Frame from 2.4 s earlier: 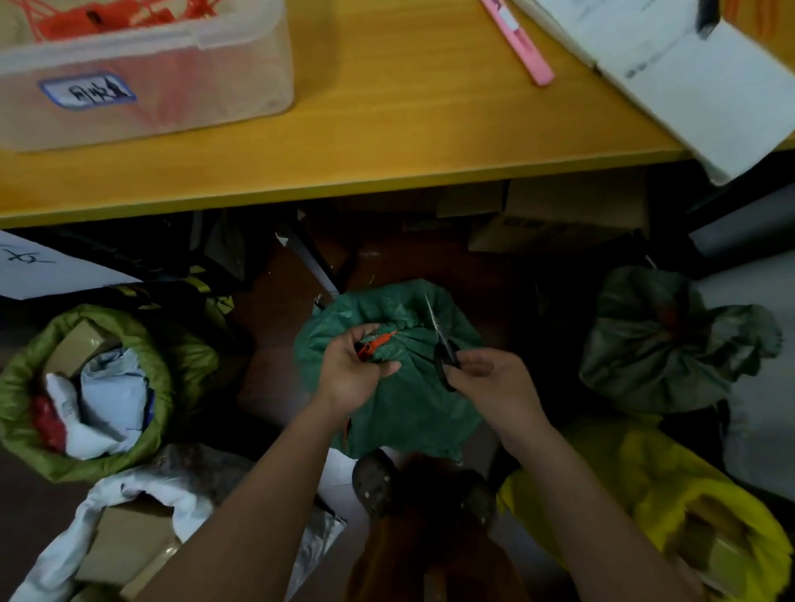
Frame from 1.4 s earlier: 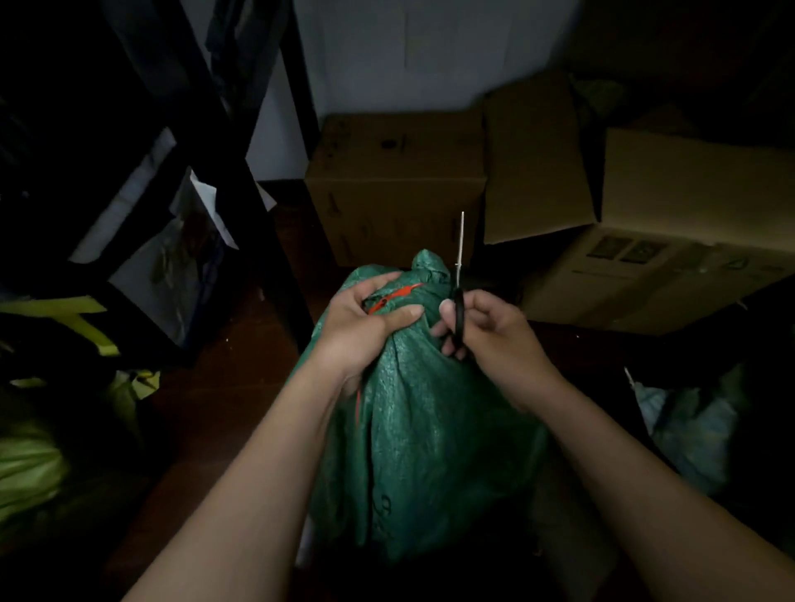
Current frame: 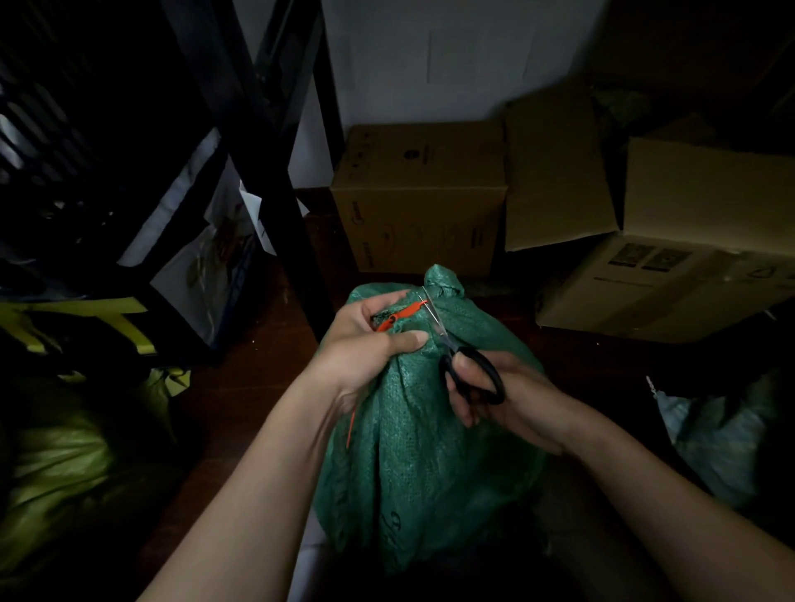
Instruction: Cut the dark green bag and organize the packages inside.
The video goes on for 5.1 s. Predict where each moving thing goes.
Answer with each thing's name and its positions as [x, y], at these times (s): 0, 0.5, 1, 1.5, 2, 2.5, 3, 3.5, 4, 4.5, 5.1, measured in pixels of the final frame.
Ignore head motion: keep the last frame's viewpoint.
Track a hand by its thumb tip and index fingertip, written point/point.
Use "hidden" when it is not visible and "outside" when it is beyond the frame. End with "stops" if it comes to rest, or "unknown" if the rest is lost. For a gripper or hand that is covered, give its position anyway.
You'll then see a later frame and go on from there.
dark green woven sack: [422, 428] [432, 436] [437, 422] [447, 407] [442, 401] [423, 421] [408, 416] stops
black-handled scissors: [451, 348] [464, 350] [493, 348] [535, 350] [576, 345] [511, 382] [491, 522] hidden hidden hidden outside
red zip tie seal: [400, 315] [417, 322] [432, 314] [426, 315] [408, 318] [351, 345] [248, 425] hidden hidden hidden hidden
left hand: [429, 339]/[418, 297] [442, 350]/[431, 307] [461, 327]/[445, 272] [438, 322]/[424, 288] [422, 317]/[424, 298] [360, 348]/[347, 339] [269, 437]/[239, 447] unknown
right hand: [449, 359]/[448, 391] [447, 354]/[458, 394] [472, 362]/[498, 384] [520, 375]/[565, 371] [560, 367]/[588, 369] [490, 395]/[512, 377] [444, 584]/[485, 594] unknown

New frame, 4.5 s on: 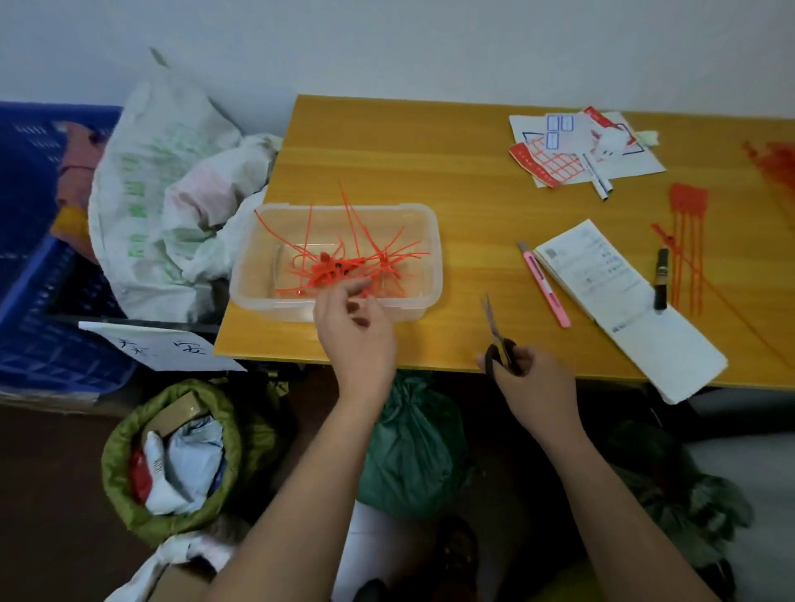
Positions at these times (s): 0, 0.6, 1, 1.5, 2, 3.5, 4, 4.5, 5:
dark green woven sack: [416, 447] [416, 447] [416, 447] [416, 447] [402, 431] [438, 471] [435, 484] [447, 484] [453, 492]
black-handled scissors: [499, 340] [484, 325] [486, 302] [486, 302] hidden hidden hidden hidden hidden
left hand: [368, 296]/[373, 281] [422, 366]/[438, 356] [410, 373]/[426, 368] [372, 438]/[383, 428] [383, 435]/[377, 432] [437, 504]/[434, 498] [415, 523]/[417, 506] [465, 467]/[456, 470] [405, 508]/[412, 500]
right hand: [477, 352]/[496, 359] [516, 307]/[513, 302] [523, 334]/[512, 328] [466, 433]/[456, 427] [417, 430]/[412, 412] [492, 482]/[503, 495] [484, 492]/[482, 485] [463, 499]/[461, 485] [517, 506]/[511, 503]

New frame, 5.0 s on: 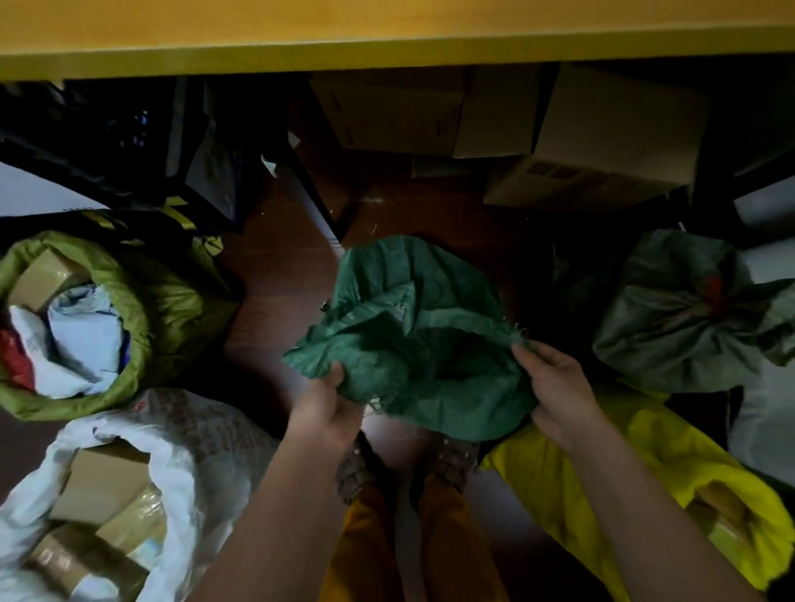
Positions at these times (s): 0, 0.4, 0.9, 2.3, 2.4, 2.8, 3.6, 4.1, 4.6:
dark green woven sack: [416, 338] [431, 353] [467, 368] [498, 358] [494, 365] [477, 391] [433, 386] [442, 382] [439, 389]
left hand: [347, 364]/[361, 353] [331, 369]/[296, 372] [456, 337]/[463, 337] [435, 309]/[426, 325] [427, 307]/[432, 316] [449, 351]/[446, 342] [396, 315]/[409, 314] [395, 331]/[403, 318] [385, 327]/[392, 327]
right hand: [507, 346]/[498, 343] [534, 337]/[514, 331] [517, 358]/[507, 358] [525, 333]/[516, 334] [527, 334]/[521, 329] [489, 334]/[488, 341] [495, 339]/[491, 335] [470, 345]/[477, 341] [498, 344]/[490, 347]

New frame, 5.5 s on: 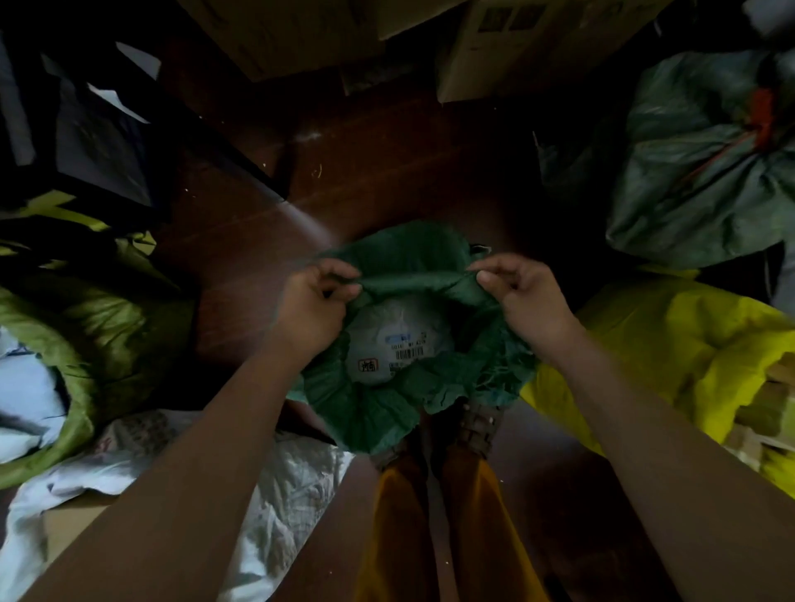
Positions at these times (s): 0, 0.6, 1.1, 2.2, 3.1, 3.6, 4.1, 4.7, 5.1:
dark green woven sack: [410, 333] [411, 318] [406, 335] [418, 341] [441, 341] [447, 330] [438, 333] [441, 331] [447, 325]
left hand: [350, 284]/[359, 277] [347, 309]/[351, 289] [338, 297]/[343, 291] [343, 305]/[350, 297] [374, 314]/[382, 290] [367, 329]/[369, 293] [353, 334]/[344, 328] [337, 327]/[338, 313] [403, 350]/[378, 320]
right hand: [477, 273]/[468, 273] [454, 303]/[467, 291] [482, 287]/[478, 286] [515, 279]/[487, 288] [523, 347]/[514, 355] [481, 293]/[479, 228] [461, 281]/[444, 280] [463, 272]/[446, 280] [452, 295]/[446, 282]

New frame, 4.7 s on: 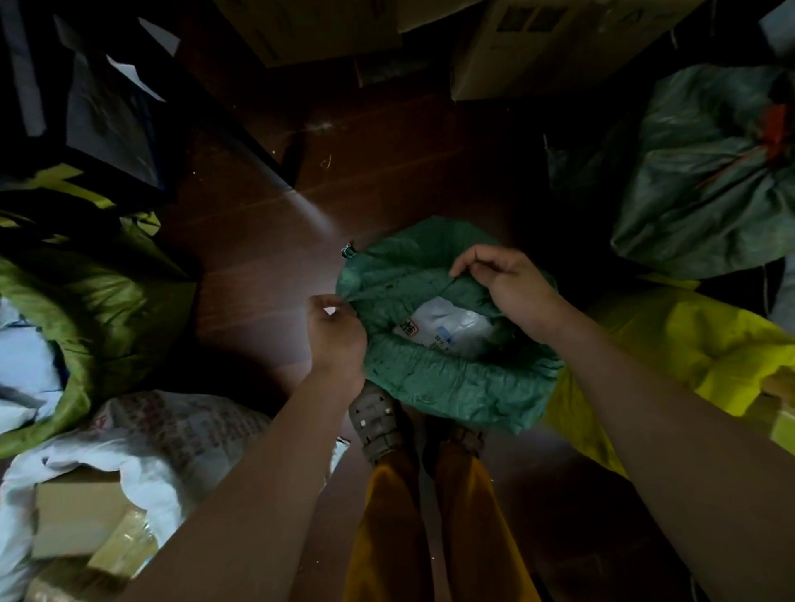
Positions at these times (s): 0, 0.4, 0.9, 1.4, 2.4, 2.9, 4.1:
dark green woven sack: [445, 325] [451, 320] [418, 337] [428, 317] [442, 315] [439, 317] [436, 216]
left hand: [341, 316]/[343, 302] [405, 342]/[382, 311] [314, 290]/[322, 272] [344, 265]/[349, 253] [372, 277]/[370, 261] [388, 295]/[376, 264] [392, 101]/[393, 126]
right hand: [470, 268]/[453, 275] [457, 291]/[452, 278] [458, 284]/[443, 299] [512, 267]/[507, 268] [523, 262]/[515, 258] [482, 286]/[489, 263] [500, 105]/[496, 110]

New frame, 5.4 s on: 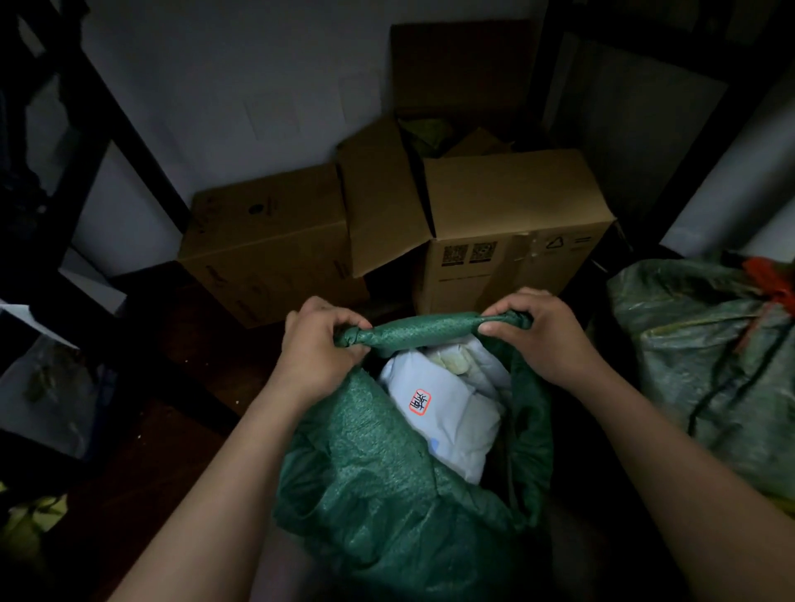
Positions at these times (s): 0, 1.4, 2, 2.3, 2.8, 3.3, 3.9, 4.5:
dark green woven sack: [416, 447] [424, 454] [427, 452] [427, 461] [441, 472] [444, 469] [392, 476] [431, 459]
left hand: [367, 344]/[373, 325] [379, 329]/[367, 332] [364, 375]/[354, 377] [356, 338]/[359, 342] [415, 345]/[407, 344] [423, 417]/[406, 414] [344, 354]/[358, 354] [395, 363]/[384, 341]
right hand: [478, 329]/[482, 323] [471, 324]/[475, 333] [486, 312]/[475, 324] [493, 350]/[483, 360] [458, 349]/[445, 346] [467, 332]/[455, 335] [463, 373]/[463, 377] [465, 330]/[462, 326]

